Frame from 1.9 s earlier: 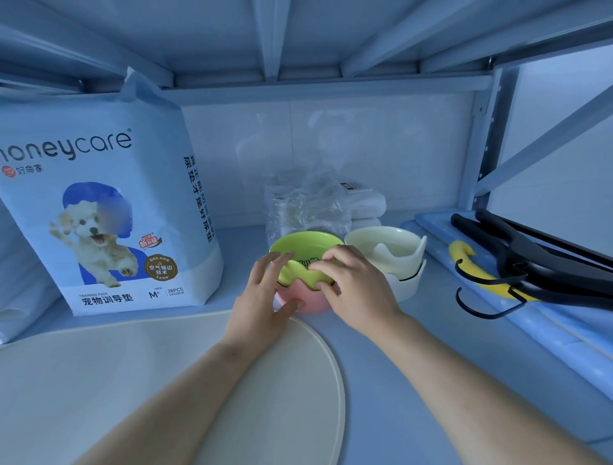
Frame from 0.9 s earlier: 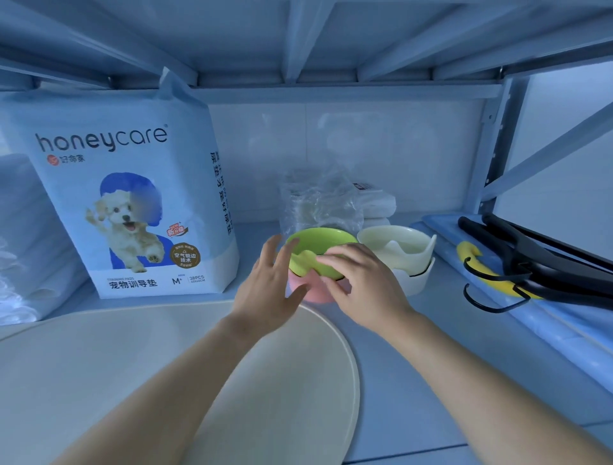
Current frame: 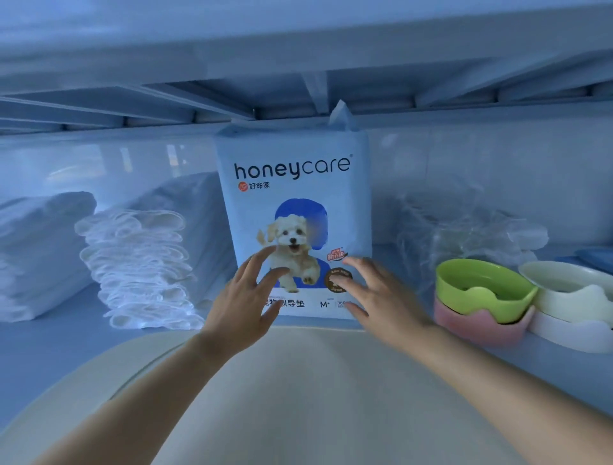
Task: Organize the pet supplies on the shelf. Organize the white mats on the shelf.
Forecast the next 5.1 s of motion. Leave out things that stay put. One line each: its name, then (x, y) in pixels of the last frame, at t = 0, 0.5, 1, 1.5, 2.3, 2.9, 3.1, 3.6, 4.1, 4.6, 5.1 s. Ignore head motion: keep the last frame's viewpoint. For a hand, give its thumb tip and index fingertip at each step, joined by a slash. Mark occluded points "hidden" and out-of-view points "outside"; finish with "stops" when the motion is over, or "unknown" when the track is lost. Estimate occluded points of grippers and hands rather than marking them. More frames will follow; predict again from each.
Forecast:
blue honeycare pet pad pack: (299, 219) (301, 218) (337, 210) (350, 208) (350, 206) (348, 201) stops
off-white oval silicone mat: (306, 412) (306, 412) (306, 412) (306, 412) (306, 412) (306, 412) (306, 412) (306, 412) (306, 412) (306, 412) (338, 425)
left hand: (282, 303)/(286, 272) (270, 307)/(289, 271) (307, 298)/(328, 264) (316, 286)/(341, 261) (341, 287)/(348, 262) (343, 277)/(344, 255) (343, 274)/(344, 253) (341, 272)/(344, 253) (330, 275)/(332, 262) (340, 316)/(340, 314) (327, 329)/(329, 320)
right hand: (351, 311)/(339, 283) (346, 307)/(327, 277) (378, 305)/(354, 274) (395, 292)/(367, 270) (364, 287)/(369, 267) (359, 275)/(368, 252) (358, 276)/(370, 249) (356, 274)/(368, 250) (359, 276)/(367, 257) (351, 320)/(351, 304) (359, 336)/(359, 323)

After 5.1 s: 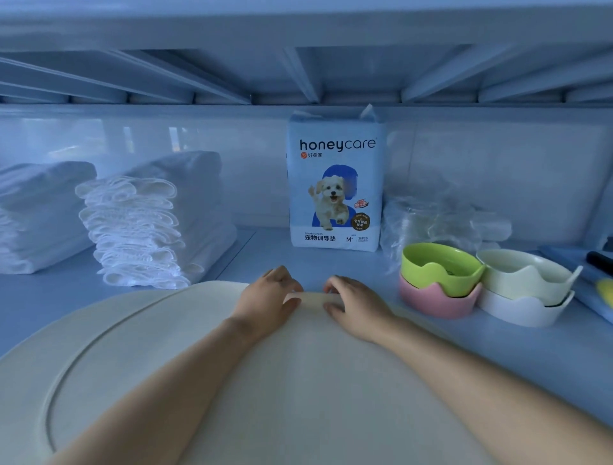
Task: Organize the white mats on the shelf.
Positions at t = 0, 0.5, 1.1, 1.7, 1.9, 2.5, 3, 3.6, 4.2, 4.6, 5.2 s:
off-white oval silicone mat: (302, 379) (286, 384) (269, 386) (296, 378) (296, 378) (296, 378) (296, 378) (296, 378) (296, 378) (290, 385) (266, 383)
left hand: (298, 294)/(301, 288) (268, 312)/(283, 304) (179, 376)/(204, 364) outside/(153, 424) outside/(144, 431) (26, 363)/(93, 370) (78, 347)/(102, 346) (89, 342)/(116, 340) (101, 341)/(124, 319) (112, 331)/(135, 295) (93, 304)/(125, 281)
right hand: (326, 302)/(327, 292) (324, 320)/(316, 307) (251, 385)/(245, 381) (199, 452)/(222, 421) (199, 443)/(216, 422) (149, 388)/(155, 369) (128, 364)/(147, 347) (135, 356)/(150, 337) (139, 366)/(151, 344) (141, 364)/(165, 338) (141, 350)/(162, 330)

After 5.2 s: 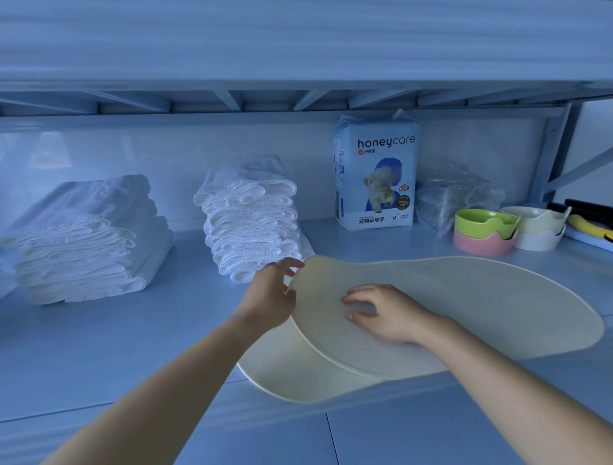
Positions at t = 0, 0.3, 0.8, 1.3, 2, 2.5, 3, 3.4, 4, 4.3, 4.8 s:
off-white oval silicone mat: (441, 312) (412, 315) (388, 319) (396, 321) (396, 326) (393, 328) (393, 328) (395, 327) (408, 322) (411, 320) (420, 312)
off-white oval silicone mat: (292, 369) (292, 369) hidden hidden hidden hidden hidden (395, 338) (417, 330) (431, 328) (462, 316)
left hand: (287, 287)/(305, 264) (253, 291)/(272, 268) (223, 320)/(240, 298) (251, 329)/(273, 318) (280, 319)/(289, 308) (250, 356)/(263, 347) (257, 380)/(269, 358) (261, 399)/(276, 367) (260, 371)/(278, 359) (301, 310)/(318, 308) (444, 316)/(452, 276)
right hand: (344, 312)/(340, 298) (326, 313)/(322, 297) (304, 322)/(300, 308) (309, 328)/(304, 310) (327, 313)/(322, 297) (335, 320)/(328, 313) (326, 340)/(321, 330) (339, 346)/(333, 337) (388, 343)/(380, 336) (429, 335)/(418, 328) (511, 320)/(496, 309)

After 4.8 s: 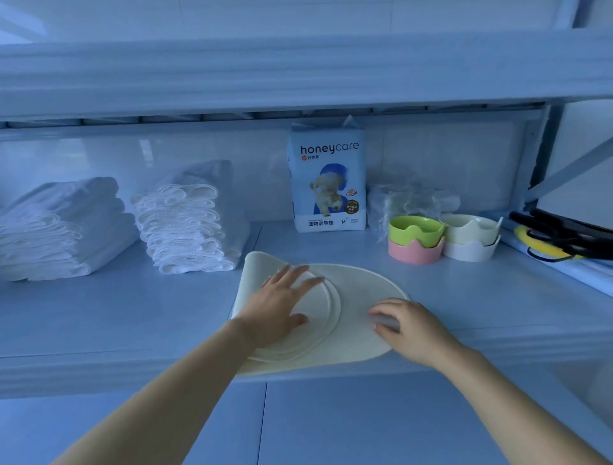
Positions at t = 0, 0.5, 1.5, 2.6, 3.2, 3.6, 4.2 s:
off-white oval silicone mat: (311, 312) (305, 311) (305, 307) (328, 302) (337, 303) stops
off-white oval silicone mat: (321, 316) (314, 318) (312, 312) (335, 313) (344, 313) (347, 313) (342, 312)
left hand: (307, 315)/(323, 278) (277, 300)/(283, 289) (277, 356)/(272, 329) (309, 364)/(302, 326) (322, 356)/(315, 339) (330, 338)/(328, 325) (320, 313)/(324, 308)
right hand: (373, 324)/(368, 313) (325, 329)/(314, 310) (297, 333)/(292, 331) (382, 324)/(372, 321) (384, 339)/(385, 334) (379, 339)/(379, 321) (348, 314)/(345, 310)

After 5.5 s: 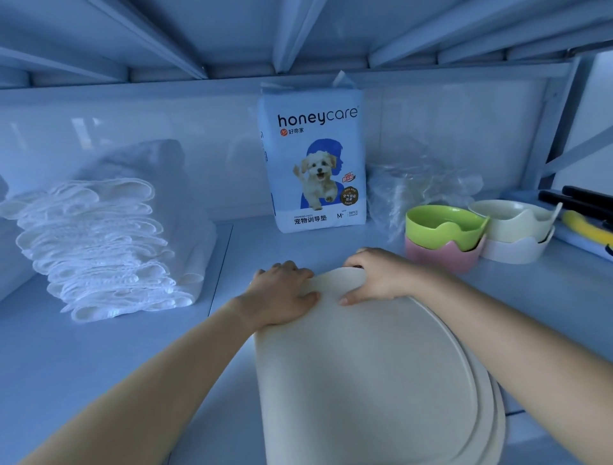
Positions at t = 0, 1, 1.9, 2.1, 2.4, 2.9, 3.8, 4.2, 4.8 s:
off-white oval silicone mat: (364, 374) (364, 357) (342, 300) (338, 300) (335, 291) (352, 292) (350, 287) (344, 282) (337, 274)
off-white oval silicone mat: (374, 381) (373, 364) (347, 308) (344, 308) (342, 298) (357, 299) (355, 293) (349, 288) (342, 280)
left hand: (318, 289)/(314, 269) (307, 278)/(317, 265) (308, 247)/(318, 239) (311, 262)/(320, 254) (311, 291)/(320, 286) (329, 351)/(319, 327) (321, 353)/(326, 335) (326, 328)/(345, 318) (318, 331)/(332, 305)
right hand: (336, 303)/(345, 278) (345, 297)/(351, 278) (347, 255)/(343, 239) (343, 269)/(338, 255) (349, 297)/(341, 285) (363, 351)/(348, 312) (383, 337)/(363, 331) (390, 317)/(371, 316) (382, 311)/(370, 302)

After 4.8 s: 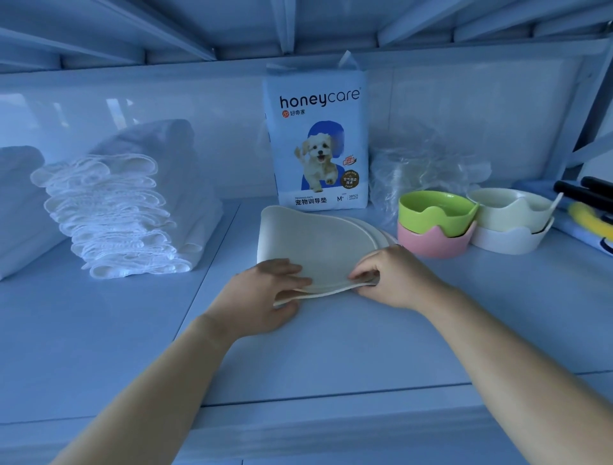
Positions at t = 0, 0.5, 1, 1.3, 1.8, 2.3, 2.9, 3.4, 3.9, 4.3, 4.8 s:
off-white oval silicone mat: (318, 251) (324, 248) (322, 246) (321, 242) (315, 243) (315, 238) (316, 246) (322, 249) stops
off-white oval silicone mat: (324, 257) (329, 254) (328, 252) (327, 247) (320, 248) (320, 243) (322, 251) (327, 255) stops
left hand: (294, 301)/(310, 279) (295, 298)/(307, 273) (276, 286)/(311, 271) (267, 271)/(303, 261) (274, 290)/(286, 267) (280, 281)/(292, 262) (290, 288)/(294, 271) (295, 295)/(302, 279) (298, 293)/(300, 277) (245, 287)/(249, 268) (25, 316)/(41, 304)
right hand: (358, 289)/(348, 279) (361, 285)/(351, 276) (349, 279)/(335, 273) (350, 269)/(330, 271) (361, 270)/(344, 269) (355, 253)/(347, 255) (359, 272)/(351, 271) (339, 300)/(338, 276) (334, 287)/(343, 278) (292, 270)/(293, 265) (59, 317)/(62, 308)

